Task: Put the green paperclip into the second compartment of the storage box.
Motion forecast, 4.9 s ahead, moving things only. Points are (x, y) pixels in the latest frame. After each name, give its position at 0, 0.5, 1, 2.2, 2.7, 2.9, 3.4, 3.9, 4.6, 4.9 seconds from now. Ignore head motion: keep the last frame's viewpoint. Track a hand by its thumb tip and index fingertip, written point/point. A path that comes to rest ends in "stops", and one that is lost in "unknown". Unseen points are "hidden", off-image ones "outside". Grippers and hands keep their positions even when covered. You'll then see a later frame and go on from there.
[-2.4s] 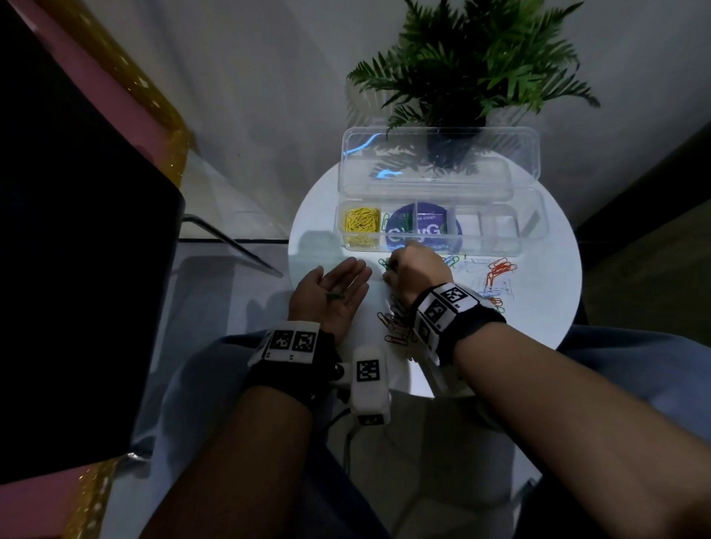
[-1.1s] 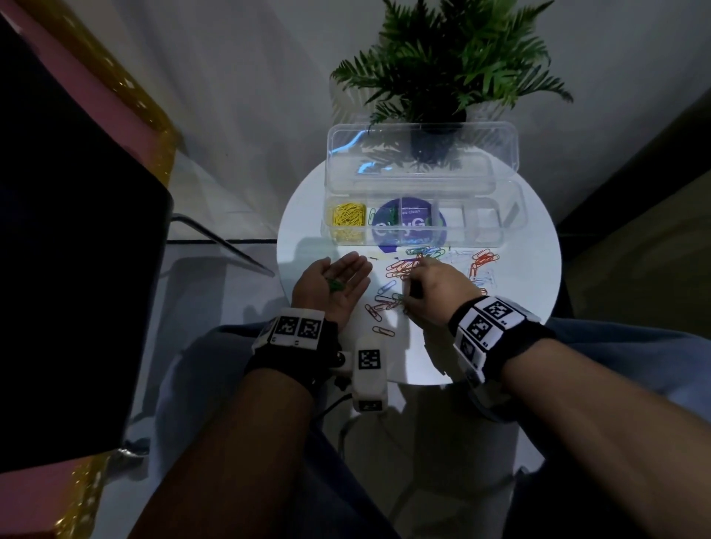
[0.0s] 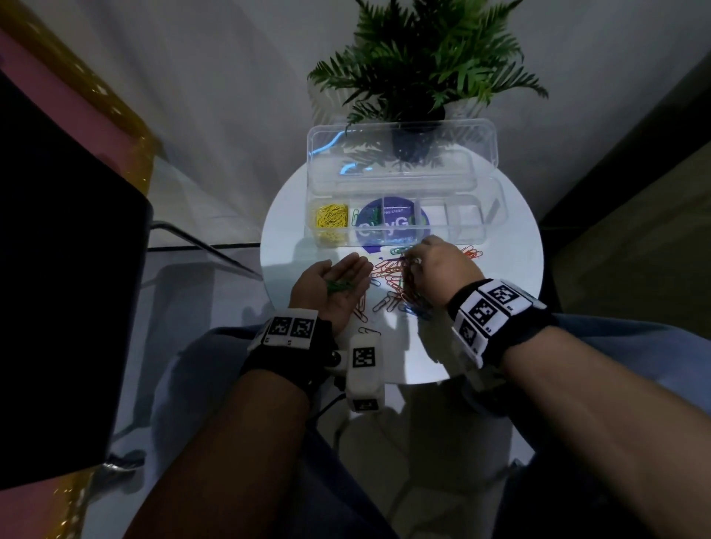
left hand: (335, 264)/(360, 259) (332, 259)/(359, 255) (327, 258)/(354, 254) (338, 258)/(365, 255) (326, 258)/(353, 252) (321, 258)/(346, 253) (321, 258)/(347, 252) (325, 257)/(351, 252) stops
right hand: (414, 265)/(404, 255) (419, 273)/(402, 252) (410, 268)/(408, 269) (382, 259)/(374, 254) (388, 257)/(381, 257) (393, 271)/(386, 270) (396, 268)/(391, 265) (403, 271)/(400, 270) (391, 289)/(392, 289) (399, 280)/(396, 282)

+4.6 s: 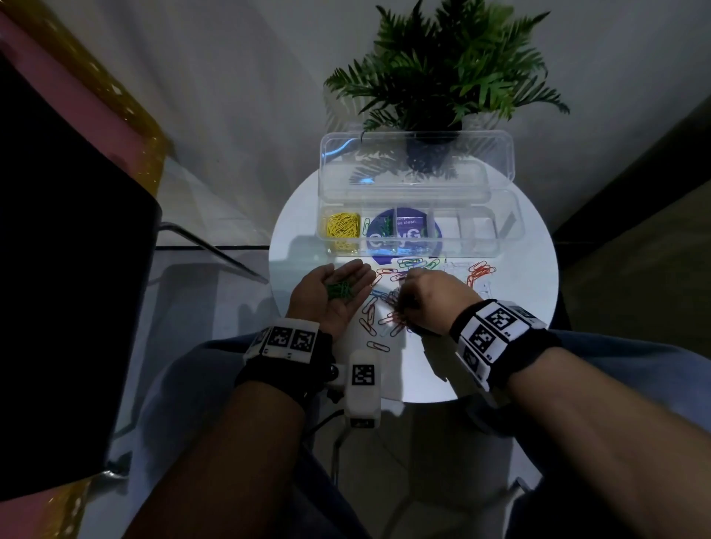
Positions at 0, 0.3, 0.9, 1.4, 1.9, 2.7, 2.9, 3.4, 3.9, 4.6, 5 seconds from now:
bunch of green paperclips: (339, 290) (339, 289) (339, 289) (347, 293) (345, 292) (360, 280) (364, 281) (379, 283) (374, 288) (382, 291) (394, 293)
left hand: (336, 266)/(363, 264) (336, 266)/(363, 264) (337, 266)/(364, 264) (343, 270)/(373, 267) (341, 268)/(370, 267) (359, 257)/(381, 255) (360, 256)/(390, 252) (383, 259)/(398, 260) (372, 263)/(404, 261) (381, 268)/(413, 268) (400, 268)/(424, 265)
right hand: (401, 303)/(402, 302) (410, 294)/(406, 296) (405, 292)/(409, 299) (404, 278)/(399, 277) (403, 273)/(404, 273) (377, 261)/(368, 257) (446, 250)/(444, 252) (479, 279)/(471, 279) (472, 308)/(466, 297) (447, 282)/(449, 268) (404, 271)/(406, 261)

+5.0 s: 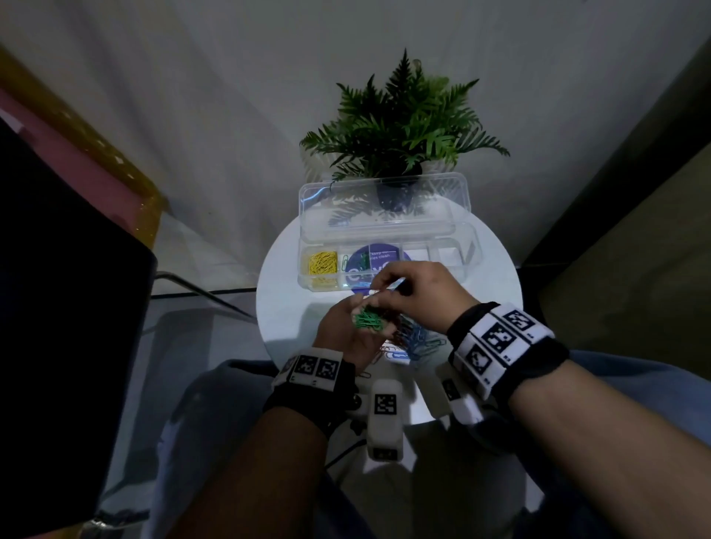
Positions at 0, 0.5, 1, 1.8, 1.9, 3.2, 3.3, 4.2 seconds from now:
bunch of green paperclips: (368, 320) (359, 318) (358, 317) (354, 315) (354, 315) (345, 316) (345, 316) (348, 311)
left hand: (373, 297)/(393, 293) (359, 296)/(384, 293) (356, 298)/(383, 295) (352, 295)/(378, 291) (352, 294)/(378, 291) (341, 294)/(368, 290) (340, 295)/(367, 290) (343, 289)/(364, 289)
right hand: (374, 299)/(375, 291) (444, 331)/(437, 326) (435, 336)/(436, 338) (412, 321)/(400, 324) (411, 316)/(400, 320) (407, 314)/(410, 320) (415, 303)/(415, 312) (394, 287)/(387, 285)

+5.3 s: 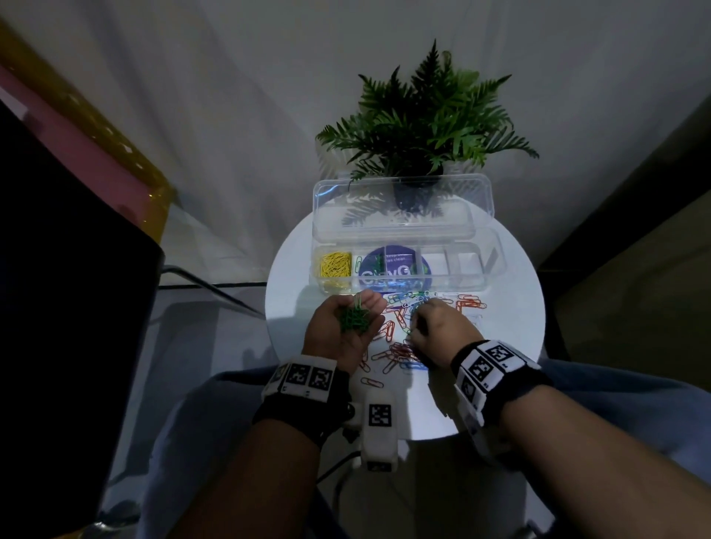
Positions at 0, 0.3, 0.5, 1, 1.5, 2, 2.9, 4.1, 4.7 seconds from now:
right hand: (413, 323)/(415, 325) (406, 332)/(413, 326) (406, 322)/(410, 325) (388, 297)/(383, 296) (417, 312)/(403, 305) (408, 305)/(410, 306) (443, 310)/(434, 310) (355, 323)/(343, 317) (411, 333)/(414, 329)

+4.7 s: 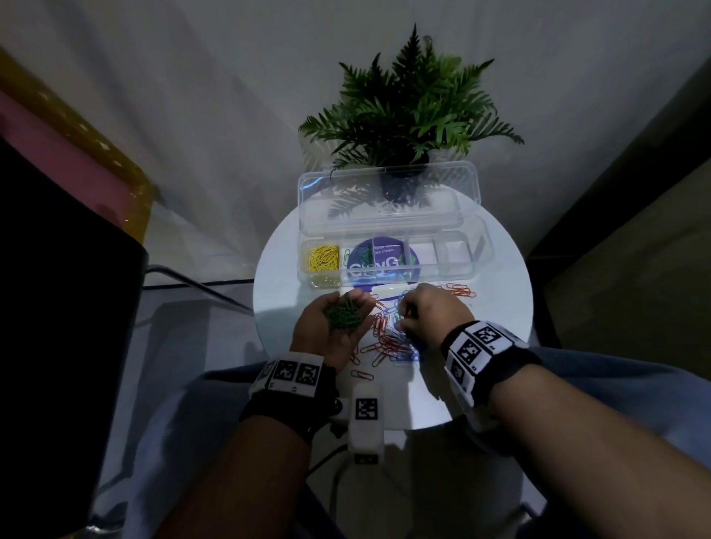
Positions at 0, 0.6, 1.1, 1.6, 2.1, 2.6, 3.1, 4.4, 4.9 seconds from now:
right hand: (400, 324)/(404, 320) (406, 304)/(409, 311) (410, 308)/(411, 310) (410, 311)/(410, 303) (454, 296)/(444, 302) (437, 302)/(431, 302) (427, 309)/(429, 303) (388, 284)/(379, 279) (434, 299)/(429, 300)

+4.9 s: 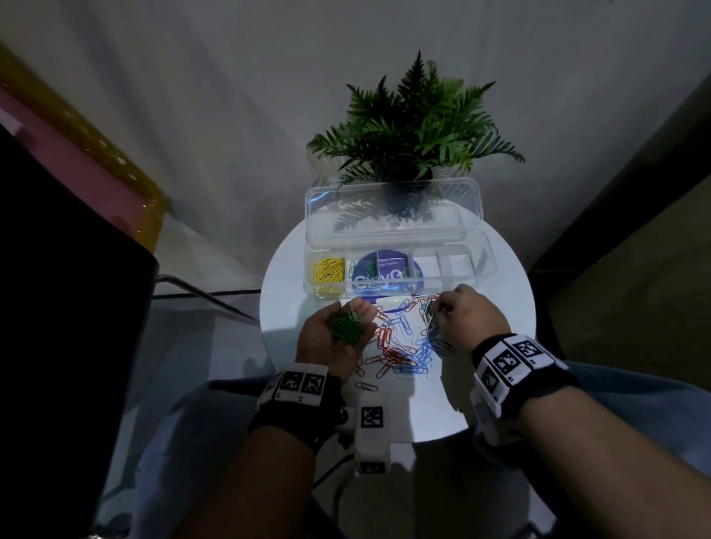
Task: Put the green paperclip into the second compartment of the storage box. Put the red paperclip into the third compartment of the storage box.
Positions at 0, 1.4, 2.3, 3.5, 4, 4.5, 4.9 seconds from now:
bunch of green paperclips: (345, 327) (335, 322) (356, 259) (363, 271) stops
left hand: (344, 302)/(361, 300) (335, 298)/(349, 297) (343, 228)/(363, 236) (328, 283)/(331, 286) stops
right hand: (438, 311)/(432, 312) (422, 299)/(421, 303) (422, 287)/(412, 274) (401, 263)/(401, 264) (400, 266)/(402, 269) (401, 265)/(402, 266) (407, 268)/(409, 270)

